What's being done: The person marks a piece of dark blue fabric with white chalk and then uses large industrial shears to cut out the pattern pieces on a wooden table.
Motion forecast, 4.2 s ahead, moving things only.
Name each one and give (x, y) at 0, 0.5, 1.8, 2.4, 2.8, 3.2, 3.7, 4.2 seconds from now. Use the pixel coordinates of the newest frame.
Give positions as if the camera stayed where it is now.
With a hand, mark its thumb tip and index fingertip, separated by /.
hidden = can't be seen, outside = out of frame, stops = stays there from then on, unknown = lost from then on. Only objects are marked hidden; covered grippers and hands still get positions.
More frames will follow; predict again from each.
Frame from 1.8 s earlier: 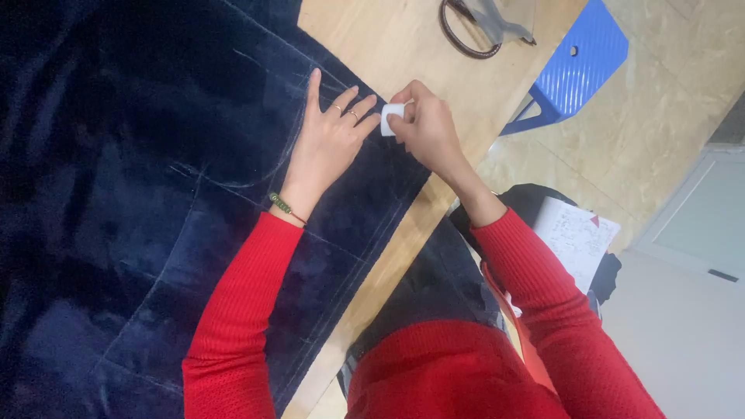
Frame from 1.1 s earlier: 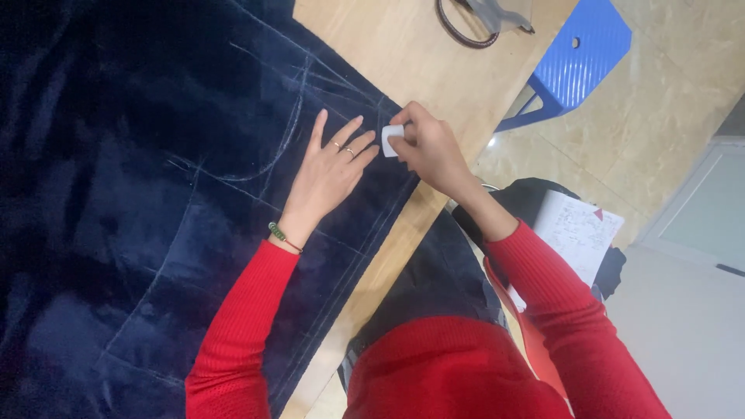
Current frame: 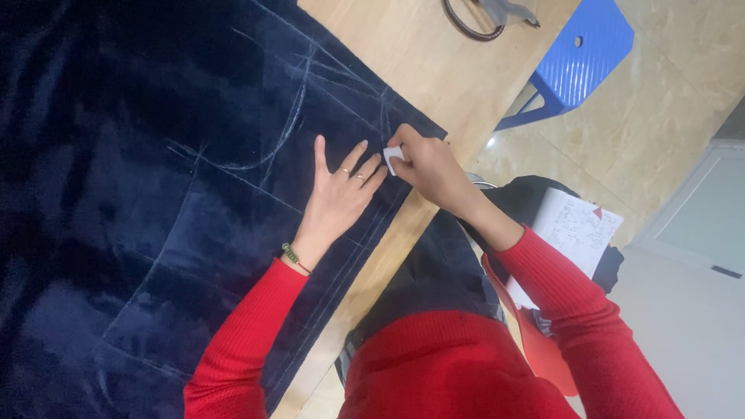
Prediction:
white tailor's chalk: (393, 158) (423, 178) (445, 121) (421, 164) (406, 172) (401, 173) (431, 101) (471, 91)
left hand: (366, 183)/(383, 170) (375, 190)/(389, 174) (411, 223)/(394, 178) (411, 217)/(394, 188) (406, 200)/(388, 174) (401, 198)/(389, 174) (406, 206)/(388, 176) (421, 190)/(391, 149)
right hand: (394, 160)/(389, 147) (428, 182)/(421, 169) (449, 117)/(439, 117) (419, 167)/(414, 147) (402, 174)/(399, 161) (400, 175)/(395, 164) (430, 97)/(437, 80) (472, 89)/(471, 73)

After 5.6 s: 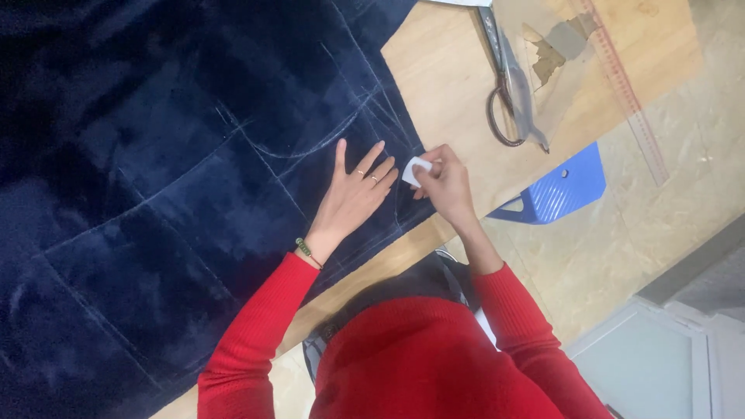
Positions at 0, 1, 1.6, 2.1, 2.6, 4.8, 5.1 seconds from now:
white tailor's chalk: (416, 171) (408, 193) (420, 226) (459, 192) stops
large metal shears: (509, 79) (509, 79) (509, 79) (509, 79) (517, 83) outside outside
left hand: (389, 187)/(395, 169) (379, 209)/(393, 194) (378, 213)/(391, 195) (409, 242)/(402, 194) (427, 240)/(426, 198) (137, 418)/(132, 406) (153, 407)/(152, 403)
right hand: (415, 169)/(419, 160) (408, 191)/(407, 182) (422, 223)/(418, 211) (459, 193)/(461, 177) (508, 132)/(516, 110) outside outside

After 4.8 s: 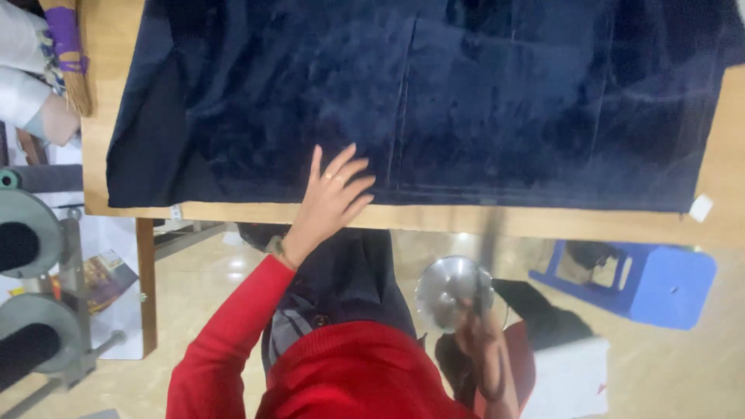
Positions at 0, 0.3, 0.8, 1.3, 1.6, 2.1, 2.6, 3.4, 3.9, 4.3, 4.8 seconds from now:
large metal shears: (488, 297) (413, 317) (385, 256) (382, 233) (383, 227) (386, 217) (385, 217) (387, 190) (389, 173) (390, 154) (392, 130)
dark blue velvet fabric: (413, 93) (413, 93) (387, 119) (363, 128) (360, 129) (359, 132) (360, 135) (358, 126) (360, 123) (361, 119) (362, 112)
left hand: (370, 190)/(371, 178) (360, 197)/(362, 194) (357, 202)/(362, 189) (357, 196)/(364, 185) (360, 197)/(365, 187) (356, 195)/(368, 194) (355, 195)/(369, 194) (356, 195)/(369, 194) (353, 189)/(367, 188) (353, 189)/(364, 190) (350, 190)/(360, 191)
right hand: (504, 321)/(479, 292) (472, 375)/(419, 363) (385, 296)/(379, 265) (368, 275)/(374, 254) (368, 269)/(373, 249) (372, 254)/(370, 235) (373, 247)/(365, 237) (374, 210)/(366, 208) (377, 195)/(363, 200) (381, 170)/(370, 181) (382, 151)/(365, 164)

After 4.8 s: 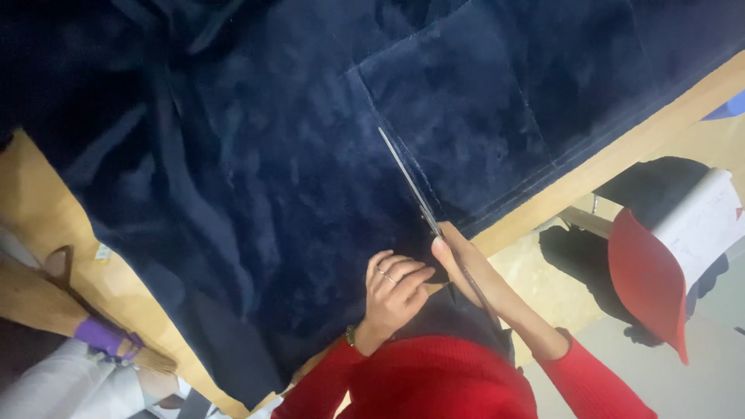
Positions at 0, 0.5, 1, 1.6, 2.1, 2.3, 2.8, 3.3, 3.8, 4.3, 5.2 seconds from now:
large metal shears: (432, 221) (427, 210) (412, 182) (401, 165) (404, 170) (404, 170) (430, 202) (644, 257) outside outside outside
dark blue velvet fabric: (349, 140) (350, 136) (352, 131) (348, 130) (346, 127) (346, 130) (350, 120) (302, 47) (302, 47) outside outside
left hand: (423, 277)/(434, 274) (419, 276)/(431, 273) (423, 275)/(430, 273) (423, 275)/(430, 272) (424, 272)/(428, 269) (423, 273)/(429, 269) (411, 278)/(424, 275) (481, 257)/(484, 249) (708, 180)/(702, 175) outside outside
right hand: (431, 235)/(418, 242) (422, 232)/(419, 243) (408, 204)/(412, 223) (394, 181)/(401, 202) (399, 187)/(403, 210) (398, 185)/(406, 209) (435, 212)/(425, 231) (668, 267)/(601, 261) outside outside outside

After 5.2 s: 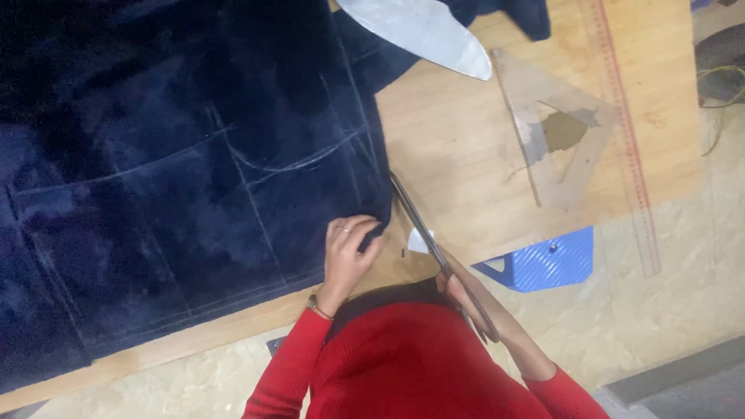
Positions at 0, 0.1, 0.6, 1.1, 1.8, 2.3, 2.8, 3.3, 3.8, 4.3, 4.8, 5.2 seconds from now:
large metal shears: (440, 256) (431, 254) (402, 241) (409, 242) (404, 222) (406, 215) (409, 206) (410, 207) (404, 203) (409, 209) (454, 128) (431, 66)
dark blue velvet fabric: (175, 175) (174, 175) (181, 180) (189, 183) (189, 179) (187, 182) (187, 181) (187, 183) (183, 185) (188, 186) (264, 158) (264, 158)
left hand: (377, 236)/(377, 224) (380, 236)/(381, 224) (379, 236)/(384, 228) (377, 232)/(383, 228) (376, 234)/(384, 229) (374, 232)/(382, 229) (375, 235)/(382, 231) (375, 237)/(382, 232) (372, 236)/(380, 231) (383, 240)/(381, 230) (416, 177)/(374, 144) (419, 169)/(370, 136)
right hand: (444, 268)/(423, 267) (433, 266)/(418, 259) (398, 255)/(401, 223) (405, 248)/(400, 233) (399, 230)/(395, 233) (405, 218)/(401, 237) (408, 213)/(408, 229) (410, 212)/(410, 231) (406, 209)/(403, 236) (415, 208)/(405, 236) (453, 129)/(457, 137) (441, 75)/(425, 81)

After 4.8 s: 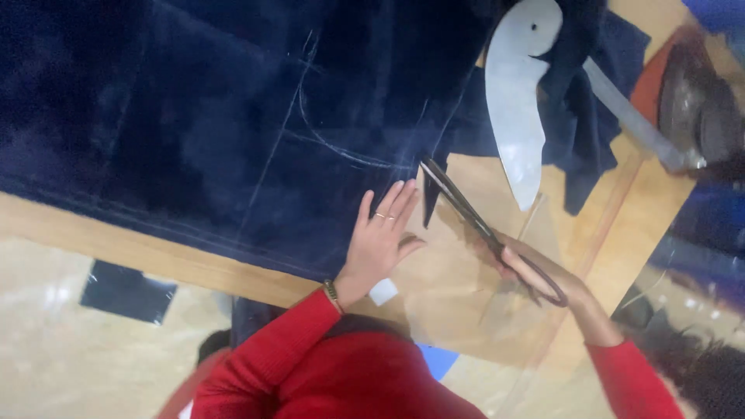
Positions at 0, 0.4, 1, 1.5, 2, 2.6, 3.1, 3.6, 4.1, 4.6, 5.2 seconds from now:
large metal shears: (489, 235) (508, 175) (492, 170) (489, 172) (487, 171) (474, 172) (502, 186) (503, 189) (506, 195) (500, 186) (510, 206)
dark blue velvet fabric: (274, 111) (274, 111) (274, 111) (274, 111) (274, 111) (274, 111) (305, 125) (304, 120) (302, 121) (302, 119) (293, 118)
left hand: (426, 244)/(420, 193) (429, 237)/(420, 183) (431, 233)/(421, 183) (430, 232)/(420, 184) (428, 232)/(420, 185) (426, 233)/(419, 183) (414, 201)/(395, 192) (396, 179)/(393, 190) (373, 186)/(372, 191) (391, 191)/(388, 193) (357, 169)/(366, 178)
right hand: (497, 241)/(478, 238) (513, 190)/(488, 178) (506, 184)/(477, 181) (501, 189)/(473, 177) (499, 185)/(501, 187) (480, 187)/(475, 184) (515, 205)/(489, 195) (516, 205)/(490, 199) (523, 210)/(500, 211) (513, 201)/(479, 196) (520, 219)/(491, 219)

